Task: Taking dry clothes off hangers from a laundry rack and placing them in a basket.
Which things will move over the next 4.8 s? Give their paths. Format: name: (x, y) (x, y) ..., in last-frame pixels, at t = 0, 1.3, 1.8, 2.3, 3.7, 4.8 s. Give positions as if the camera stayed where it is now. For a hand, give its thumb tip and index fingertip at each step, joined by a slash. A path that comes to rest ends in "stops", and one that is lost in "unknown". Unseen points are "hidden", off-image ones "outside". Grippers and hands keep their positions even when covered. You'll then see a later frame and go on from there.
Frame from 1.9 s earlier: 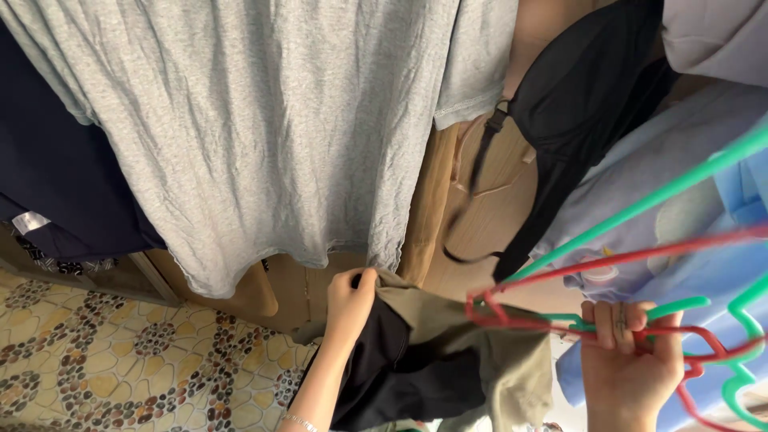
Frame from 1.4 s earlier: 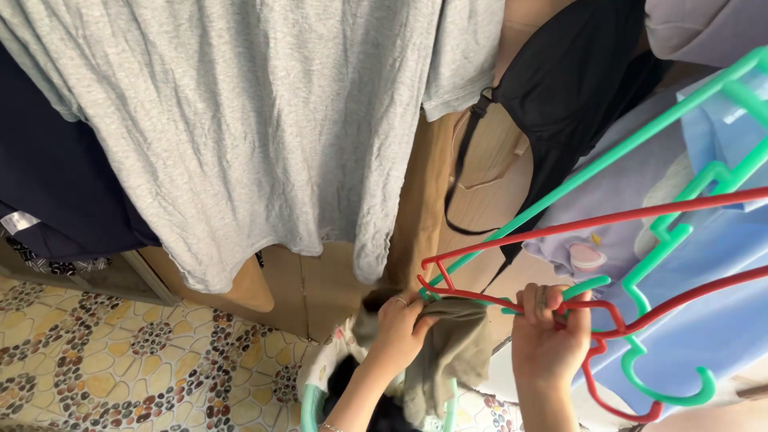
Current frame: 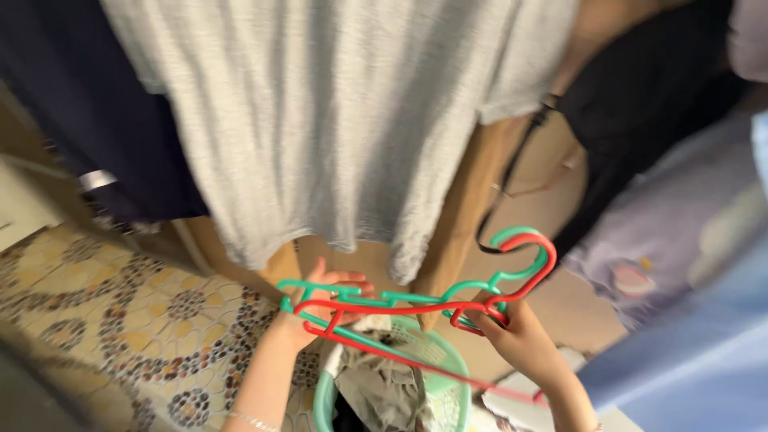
red and green hanger pair: (432, 326) outside outside outside outside outside
left hand: (319, 255)/(362, 278) outside outside outside outside outside
right hand: (475, 309)/(469, 315) outside outside outside outside outside

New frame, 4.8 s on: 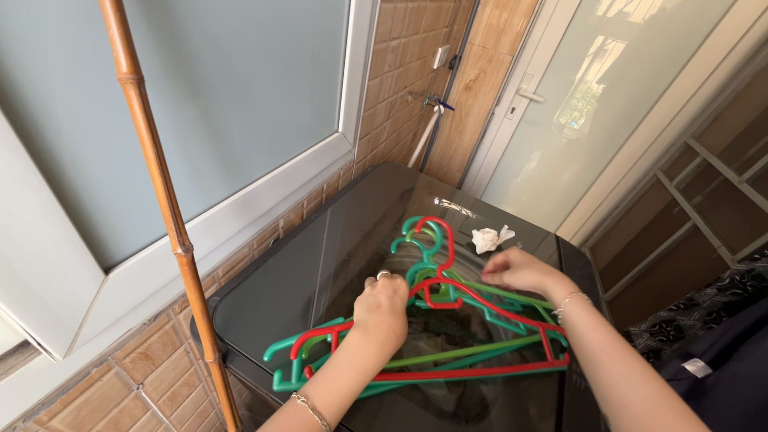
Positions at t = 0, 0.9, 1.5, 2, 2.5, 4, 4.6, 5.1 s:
red and green hanger pair: (426, 326) (435, 332) (431, 310) (431, 323) (427, 314) hidden hidden hidden
left hand: (388, 317)/(392, 291) (411, 307)/(396, 291) (400, 307)/(392, 288) (410, 302)/(407, 282) (640, 292)/(657, 245) unknown
right hand: (483, 279)/(483, 280) (471, 325)/(462, 305) (463, 300)/(460, 271) (457, 315)/(439, 271) (650, 301)/(624, 275) unknown

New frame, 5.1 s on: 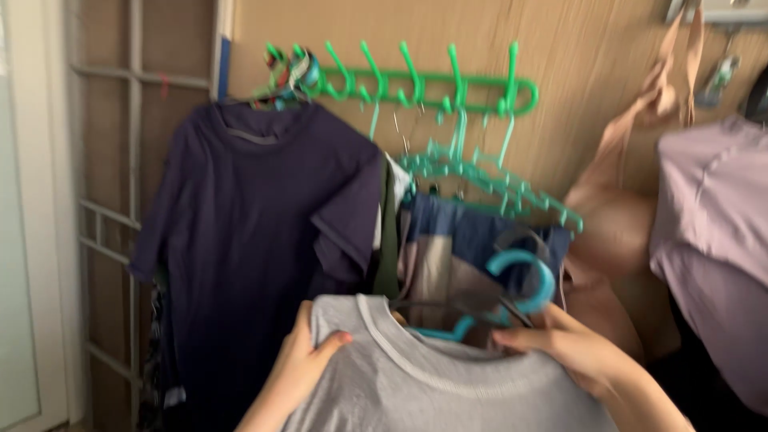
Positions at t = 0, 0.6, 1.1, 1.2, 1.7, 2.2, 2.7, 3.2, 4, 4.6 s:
grey t-shirt: (432, 384) outside outside outside outside outside outside outside outside outside
black and blue hanger pair: (498, 306) outside outside outside outside outside outside outside outside outside
left hand: (347, 329)/(325, 300) outside outside outside outside outside outside outside outside outside
right hand: (492, 331)/(490, 327) outside outside outside outside outside outside outside outside outside

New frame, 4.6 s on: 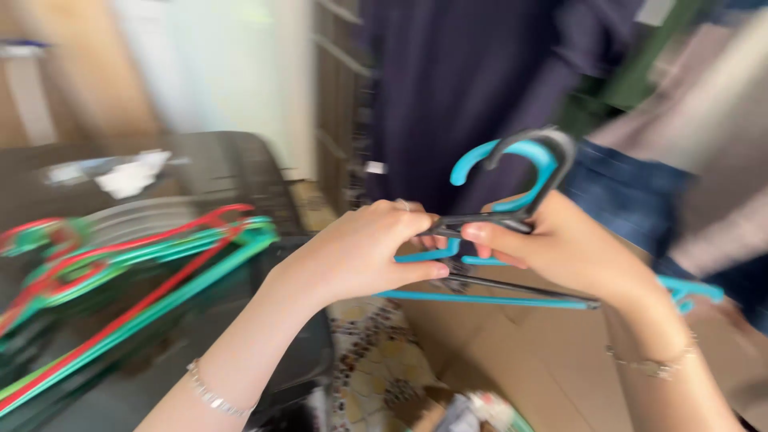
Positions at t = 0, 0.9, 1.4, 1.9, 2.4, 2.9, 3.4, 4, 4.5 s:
black and blue hanger pair: (486, 246) (48, 276) (88, 291) (46, 324) hidden hidden hidden hidden hidden
blue and pink patchwork shorts: (678, 168) (678, 168) (678, 168) (678, 168) (678, 168) (678, 168) (678, 168) (678, 168) outside
left hand: (444, 272)/(423, 242) (41, 251)/(36, 287) (82, 287)/(68, 280) (134, 201)/(110, 167) (438, 25)/outside (678, 32)/outside outside outside outside
right hand: (472, 229)/(468, 227) (139, 209)/(152, 193) (205, 287)/(135, 208) (230, 233)/(195, 140) (553, 42)/(547, 11) outside outside outside unknown

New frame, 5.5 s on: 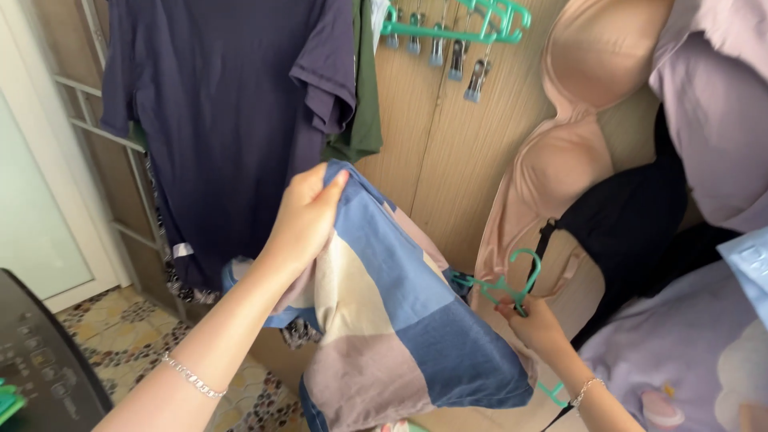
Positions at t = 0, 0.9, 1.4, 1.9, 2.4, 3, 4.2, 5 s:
blue and pink patchwork shorts: (390, 312) (403, 393) hidden hidden hidden hidden hidden hidden
mint green hanger: (504, 300) (531, 268) (552, 127) outside outside outside hidden hidden
navy t-shirt: (228, 120) (228, 120) (228, 120) (228, 120) (228, 120) (228, 120) (274, 47) (265, 27)
left hand: (346, 175)/(346, 193) (467, 316)/(463, 315) (437, 155)/(415, 191) outside outside outside outside outside
right hand: (499, 310)/(501, 307) (535, 277)/(549, 278) (555, 113)/(559, 111) outside outside outside outside outside

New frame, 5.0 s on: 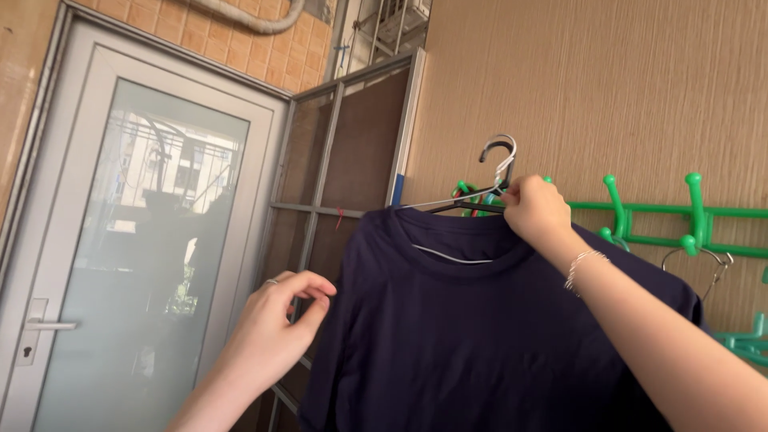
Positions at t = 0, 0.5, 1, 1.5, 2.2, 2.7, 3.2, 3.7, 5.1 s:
navy t-shirt: (492, 330) outside outside hidden hidden hidden hidden hidden hidden
white and black hanger pair: (486, 196) (492, 337) outside hidden hidden hidden hidden hidden hidden
left hand: (325, 301)/(331, 292) (336, 378)/(292, 351) outside outside unknown
right hand: (504, 199)/(512, 198) (514, 349)/(498, 342) outside unknown

